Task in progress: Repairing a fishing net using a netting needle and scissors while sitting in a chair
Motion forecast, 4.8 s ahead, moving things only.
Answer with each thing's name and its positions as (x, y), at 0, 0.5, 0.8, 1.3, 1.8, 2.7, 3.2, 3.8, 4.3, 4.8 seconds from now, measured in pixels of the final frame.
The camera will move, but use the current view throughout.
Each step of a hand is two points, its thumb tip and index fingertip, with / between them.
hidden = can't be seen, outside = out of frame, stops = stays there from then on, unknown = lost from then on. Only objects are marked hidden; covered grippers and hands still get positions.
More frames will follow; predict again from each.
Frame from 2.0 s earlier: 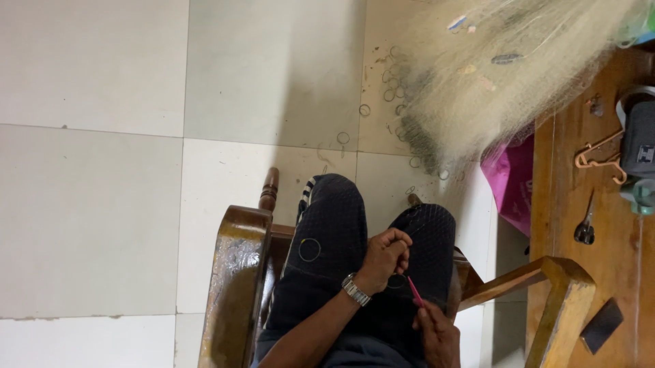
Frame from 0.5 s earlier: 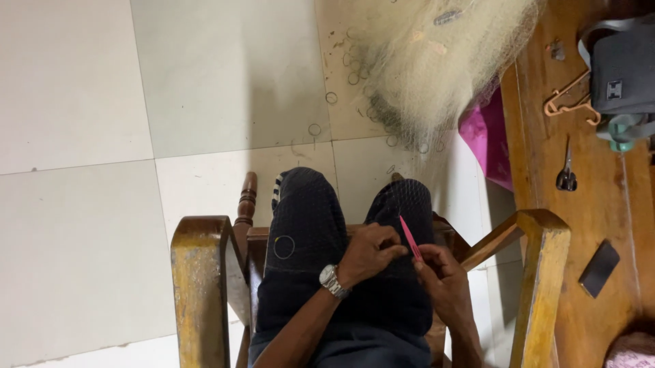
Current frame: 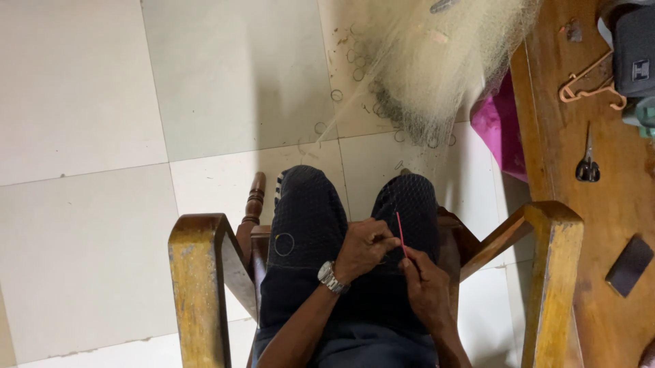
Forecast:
pink netting needle: (402, 241) (404, 243) (406, 244) (506, 247) (414, 295) (407, 285) stops
black-handled scissors: (587, 158) (587, 158) (587, 158) (587, 158) (587, 158) (587, 158) (579, 166) (570, 174) (391, 245) (373, 255)
pale nylon fishing net: (435, 66) (442, 69) (447, 72) (448, 71) (455, 72) (466, 66) (484, 46) (466, 28) (454, 59) (445, 62)
left hand: (401, 240)/(387, 247) (403, 240)/(392, 248) (407, 242)/(396, 250) (394, 238)/(391, 246) (369, 225)/(371, 226) (366, 231)/(367, 229) (365, 226)/(364, 227) (377, 217)/(377, 218) (391, 242)/(395, 233) (372, 235)/(379, 249)
right hand: (406, 261)/(402, 247) (407, 263)/(407, 250) (407, 264)/(408, 254) (497, 250)/(496, 246) (426, 302)/(417, 287) (576, 306)/(555, 292) unknown

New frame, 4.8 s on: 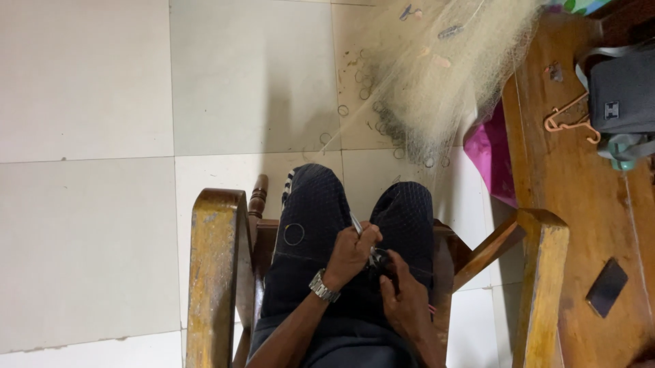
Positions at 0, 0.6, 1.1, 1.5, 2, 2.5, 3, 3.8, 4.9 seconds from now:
black-handled scissors: (372, 252) (432, 280) (426, 275) (426, 271) (442, 259) (441, 249) (437, 244) (443, 241) (433, 226)
pale nylon fishing net: (450, 77) (438, 67) (421, 58) (428, 57) (438, 60) stops
left hand: (374, 227)/(379, 243) (367, 221)/(376, 213) (357, 220)/(363, 221) (373, 213)/(371, 206) (394, 209)/(393, 207) (403, 203)/(404, 209) (402, 210)/(401, 219) (401, 211)/(400, 220) (400, 210)/(394, 224)
right hand: (383, 280)/(385, 252) (426, 289)/(418, 278) (416, 290)/(412, 275) (420, 285)/(411, 273) (434, 270)/(428, 262) (435, 263)/(428, 256) (439, 262)/(429, 246) (447, 255)/(436, 239) (446, 240)/(430, 221)

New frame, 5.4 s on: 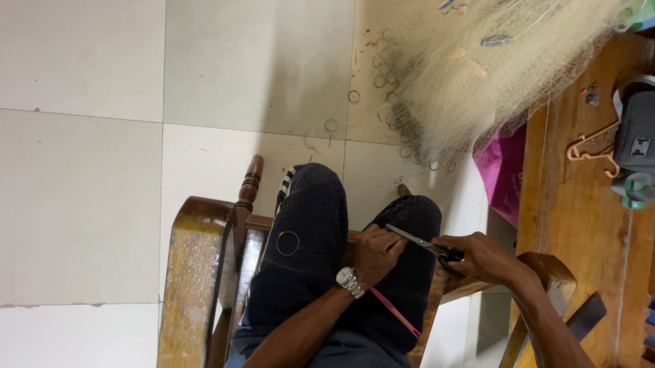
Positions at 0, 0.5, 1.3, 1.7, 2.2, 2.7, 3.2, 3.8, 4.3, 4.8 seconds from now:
black-handled scissors: (432, 247) (447, 287) (429, 296) (424, 292) (407, 278) (403, 270) (403, 268) (446, 302) (436, 296) hidden
left hand: (404, 236)/(397, 248) (392, 224)/(396, 227) (411, 227)/(414, 224) (402, 223)/(402, 226) (399, 223)/(397, 230) (398, 226)/(393, 231) (395, 226)/(392, 231) (389, 217)/(395, 215) (379, 233)/(382, 229) (382, 224)/(393, 217)
right hand: (451, 269)/(433, 245) (458, 310)/(433, 291) (436, 318)/(410, 300) (428, 317)/(404, 295) (412, 296)/(393, 288) (403, 282)/(389, 280) (399, 274)/(391, 276) (436, 309)/(437, 304) (427, 312)/(437, 297) (407, 326)/(428, 304)

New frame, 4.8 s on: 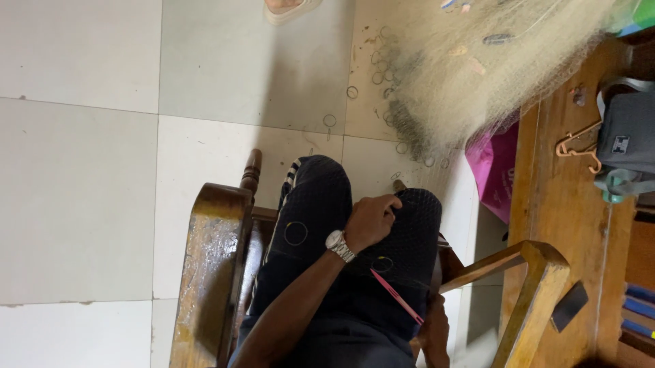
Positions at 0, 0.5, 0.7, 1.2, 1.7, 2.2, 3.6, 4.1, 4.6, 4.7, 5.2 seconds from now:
pink netting needle: (397, 297) (397, 293) (398, 283) outside (395, 352) (394, 331) (436, 225) (425, 237) (423, 248) (418, 264) (402, 304)
pale nylon fishing net: (479, 74) (490, 77) (495, 76) (493, 79) (490, 70) (500, 70) (493, 79) (505, 87) (503, 84) (503, 83) (511, 91)
left hand: (391, 215)/(400, 207) (394, 218)/(400, 212) (392, 217)/(398, 212) (395, 220)/(401, 220) (406, 209)/(407, 212) (408, 227)/(400, 218) (394, 227)/(394, 223) (400, 229)/(398, 221) (400, 232)/(397, 225) (401, 231)/(398, 224) (407, 227)/(400, 224)
right hand: (410, 316)/(428, 294) (418, 297)/(417, 289) (401, 296)/(394, 286) (395, 361)/(388, 355) (366, 333)/(374, 344) (388, 329)/(387, 323) (435, 216)/(425, 217) (420, 223)/(419, 222) (417, 233)/(409, 233) (414, 244)/(405, 245) (397, 299)/(394, 301)

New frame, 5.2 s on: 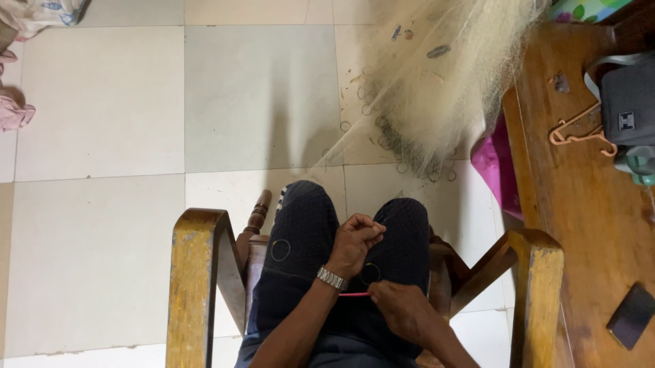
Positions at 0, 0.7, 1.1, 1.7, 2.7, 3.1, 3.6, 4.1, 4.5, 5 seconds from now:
pink netting needle: (362, 294) (366, 328) (373, 331) (359, 338) (306, 365) (242, 290) (236, 283) (222, 328) (400, 232) (399, 241)
pale nylon fishing net: (438, 89) (437, 91) (438, 94) (427, 85) (408, 87) (413, 88) (419, 86) (428, 86) stops
left hand: (380, 229)/(370, 226) (379, 229)/(370, 227) (377, 229)/(369, 228) (379, 236)/(369, 233) (378, 244)/(367, 236) (381, 247)/(366, 238) (380, 238)/(364, 233) (376, 236)/(361, 235) (381, 237)/(362, 231) (383, 239)/(365, 234)
right hand: (376, 300)/(374, 302) (378, 332)/(372, 331) (383, 335)/(376, 334) (369, 343)/(366, 340) (316, 365)/(312, 362) (246, 296)/(246, 296) (242, 290)/(242, 288) (261, 305)/(248, 304) (413, 233)/(409, 230) (407, 248)/(405, 242)

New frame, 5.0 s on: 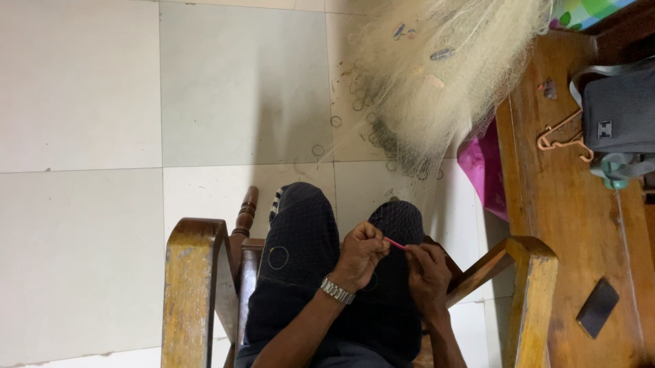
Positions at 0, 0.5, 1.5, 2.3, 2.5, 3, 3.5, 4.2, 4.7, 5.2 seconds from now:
pink netting needle: (401, 246) (389, 237) hidden (234, 318) (210, 364) (395, 237) (406, 227) (388, 239) (384, 240) (406, 228)
left hand: (387, 244)/(369, 240) (388, 245)/(371, 240) (384, 259)/(365, 251) (383, 258)/(375, 253) (375, 250)/(368, 253) (379, 248)/(370, 250) (372, 236)/(371, 244) stops
right hand: (410, 253)/(408, 247) (396, 247)/(395, 234) outside (244, 321)/(239, 318) (246, 335)/(227, 340) (398, 256)/(388, 245) (420, 226)/(409, 224) (404, 229)/(392, 231) (399, 235)/(391, 231) (422, 219)/(415, 220)

